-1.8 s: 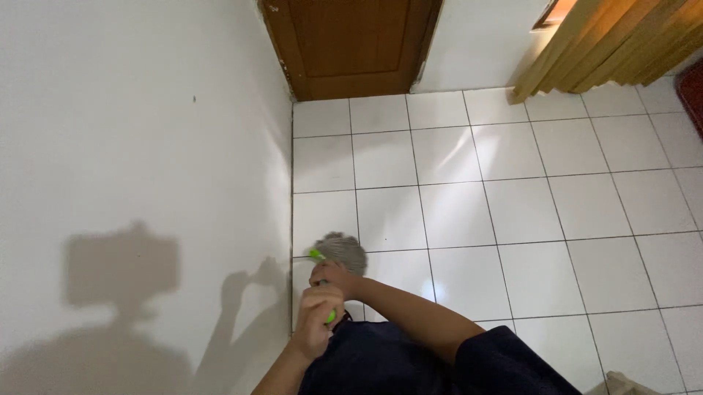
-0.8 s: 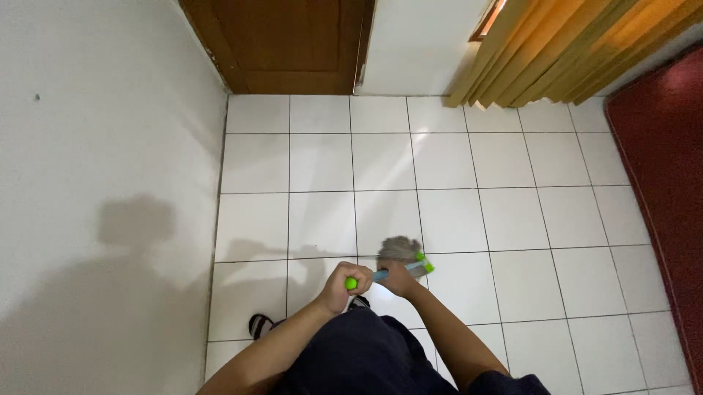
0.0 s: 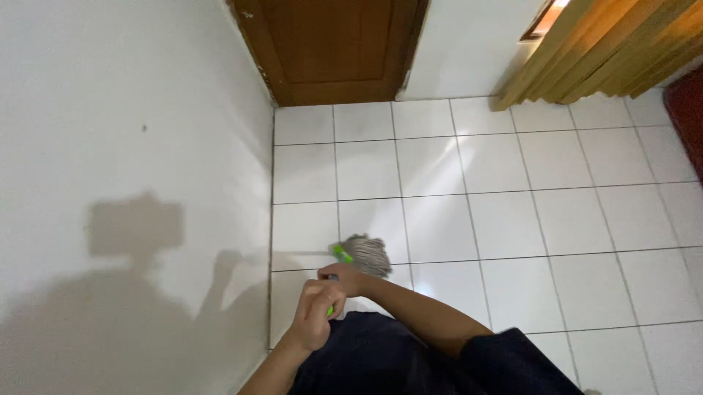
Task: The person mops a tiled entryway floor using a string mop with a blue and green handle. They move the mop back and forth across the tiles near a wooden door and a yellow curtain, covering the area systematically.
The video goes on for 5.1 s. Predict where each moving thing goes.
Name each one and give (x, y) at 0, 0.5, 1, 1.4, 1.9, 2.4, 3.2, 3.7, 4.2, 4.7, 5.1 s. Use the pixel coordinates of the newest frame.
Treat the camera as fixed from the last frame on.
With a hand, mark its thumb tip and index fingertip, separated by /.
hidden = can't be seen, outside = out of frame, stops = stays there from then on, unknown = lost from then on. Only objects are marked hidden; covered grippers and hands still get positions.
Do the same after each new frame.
string mop with blue and green handle: (343, 255) (288, 257) (419, 241) (501, 244) (410, 224) (274, 228) (401, 206) (479, 211) (366, 193) (253, 204) (334, 184)
left hand: (334, 293)/(327, 319) (303, 303)/(305, 320) (407, 260)/(403, 290) (439, 245)/(427, 276) (376, 238)/(361, 275) (291, 260)/(291, 282) (410, 247)/(401, 251) (422, 210)/(409, 237) (333, 204)/(326, 233) (302, 217)/(291, 242) (349, 199)/(338, 219)
right hand: (326, 292)/(328, 288) (290, 296)/(304, 294) (391, 273)/(394, 274) (439, 271)/(443, 269) (370, 258)/(370, 257) (272, 259)/(279, 264) (384, 234)/(384, 233) (425, 236)/(429, 237) (338, 235)/(337, 232) (269, 251)/(283, 244) (332, 224)/(338, 229)

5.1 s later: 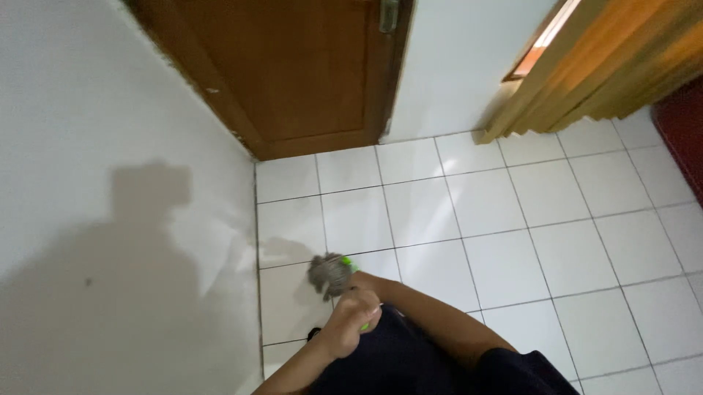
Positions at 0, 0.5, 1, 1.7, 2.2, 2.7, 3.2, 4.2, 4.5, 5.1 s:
string mop with blue and green handle: (345, 264) (486, 249) (408, 250) (250, 259) (396, 223) (477, 222) (342, 224) (365, 185) (446, 170) (370, 176)
left hand: (371, 306)/(360, 329) (442, 271)/(419, 294) (398, 282)/(378, 308) (321, 288)/(302, 318) (405, 249)/(394, 265) (426, 235)/(407, 256) (335, 240)/(320, 267) (386, 208)/(366, 226) (421, 189)/(401, 209) (359, 198)/(344, 219)
right hand: (344, 298)/(351, 302) (434, 273)/(438, 275) (382, 288)/(377, 279) (274, 302)/(280, 291) (369, 252)/(360, 232) (421, 258)/(417, 252) (326, 266)/(326, 264) (356, 227)/(360, 229) (405, 212)/(419, 215) (341, 228)/(351, 229)

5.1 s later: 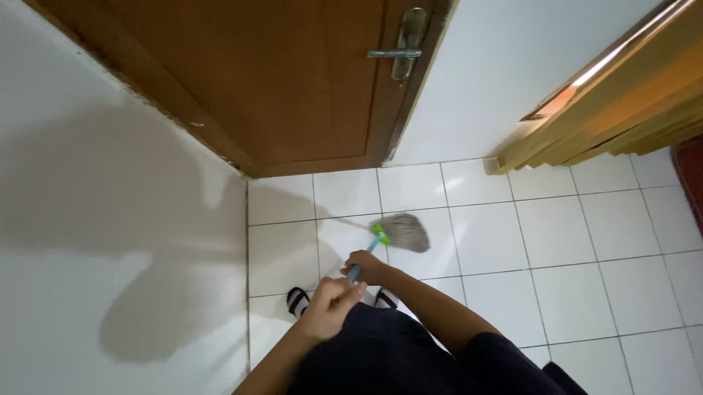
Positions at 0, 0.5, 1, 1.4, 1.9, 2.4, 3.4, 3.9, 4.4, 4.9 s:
string mop with blue and green handle: (380, 235) (233, 236) (325, 213) (457, 158) (422, 170) (259, 212) (414, 206) (461, 221) (334, 220) (233, 254)
left hand: (363, 289)/(343, 311) (290, 306)/(272, 326) (353, 265)/(335, 283) (466, 195)/(434, 216) (398, 210)/(378, 237) (305, 276)/(294, 301) (446, 294)/(420, 304) (450, 268)/(419, 288) (324, 298)/(300, 322) (276, 336)/(254, 360)
right hand: (342, 273)/(352, 275) (255, 286)/(265, 282) (330, 258)/(333, 260) (422, 202)/(435, 210) (375, 227)/(385, 233) (262, 280)/(277, 280) (399, 256)/(406, 263) (418, 253)/(432, 259) (308, 272)/(326, 273) (242, 312)/(264, 305)

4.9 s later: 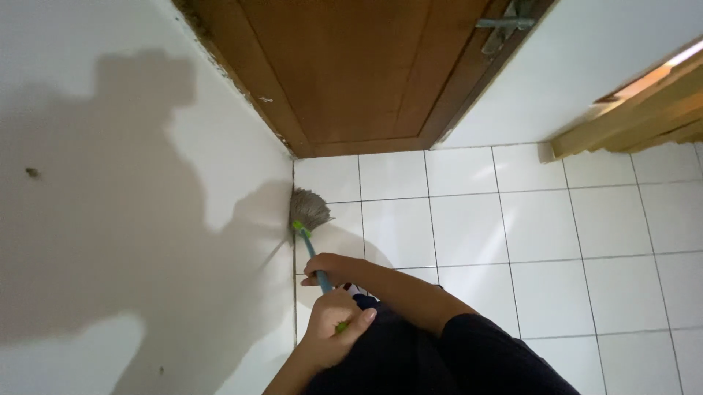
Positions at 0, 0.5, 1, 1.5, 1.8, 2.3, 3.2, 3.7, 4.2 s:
string mop with blue and green handle: (301, 229) (413, 225) (538, 248) (464, 257) (357, 275) (325, 296) (537, 307) (455, 307) (300, 342)
left hand: (371, 311)/(348, 335) (465, 322)/(440, 335) (525, 326)/(495, 346) (478, 339)/(449, 373) (409, 355)/(383, 386) outside (516, 362)/(492, 386) (442, 384)/outside outside
right hand: (303, 287)/(323, 280) (390, 264)/(405, 270) (466, 274)/(480, 278) (410, 283)/(428, 286) (345, 309)/(359, 303) (340, 339)/(356, 327) (472, 316)/(488, 322) (411, 326)/(418, 326) (305, 369)/(314, 354)

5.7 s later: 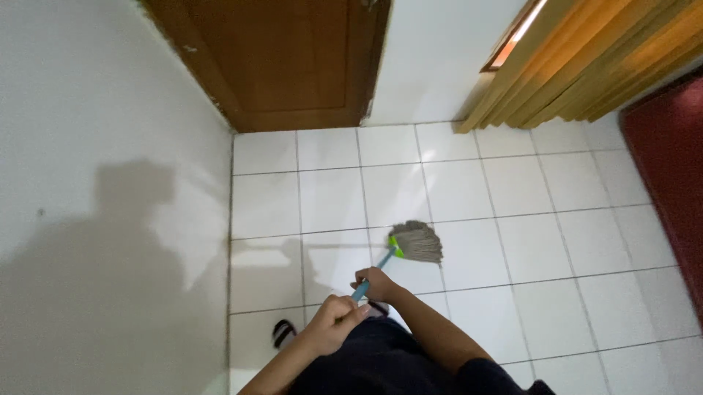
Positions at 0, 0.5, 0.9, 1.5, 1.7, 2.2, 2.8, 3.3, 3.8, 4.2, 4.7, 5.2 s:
string mop with blue and green handle: (394, 247) (248, 266) (259, 283) (400, 279) (436, 278) (415, 294) (213, 330) (268, 325) (423, 315) (459, 327) (318, 339) (193, 376)
left hand: (367, 309)/(341, 330) (282, 347)/(260, 371) (303, 359)/(274, 379) (437, 381)/(406, 387) (444, 359)/(411, 369) (382, 357)/(362, 383) outside outside outside outside outside outside
right hand: (351, 287)/(361, 290) (250, 319)/(260, 312) (273, 324)/(279, 319) (387, 312)/(394, 314) (405, 305)/(411, 304) (371, 318)/(381, 320) (235, 371)/(246, 358) (284, 359)/(292, 358) (395, 340)/(403, 345) (408, 346)/(418, 350) (299, 367)/(310, 366) outside/(237, 392)

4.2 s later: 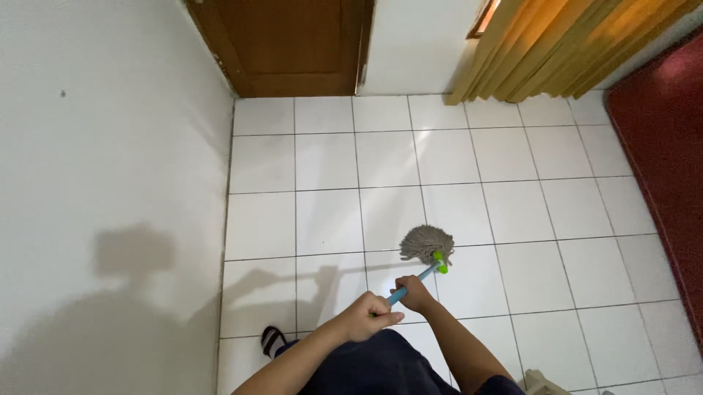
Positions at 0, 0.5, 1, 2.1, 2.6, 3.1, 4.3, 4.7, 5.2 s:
string mop with blue and green handle: (438, 263) (304, 269) (182, 296) (431, 286) (332, 286) (183, 327) (431, 347) (355, 351) (180, 367)
left hand: (400, 318)/(370, 329) (290, 338)/(255, 360) (242, 370)/outside (392, 352)/(358, 367) (316, 374)/outside outside outside outside outside
right hand: (391, 293)/(400, 296) (286, 308)/(296, 307) (213, 339)/(224, 330) (386, 315)/(396, 318) (307, 316)/(317, 317) (204, 371)/(214, 362) (398, 367)/(407, 369) (341, 379)/(343, 372) outside/(223, 385)

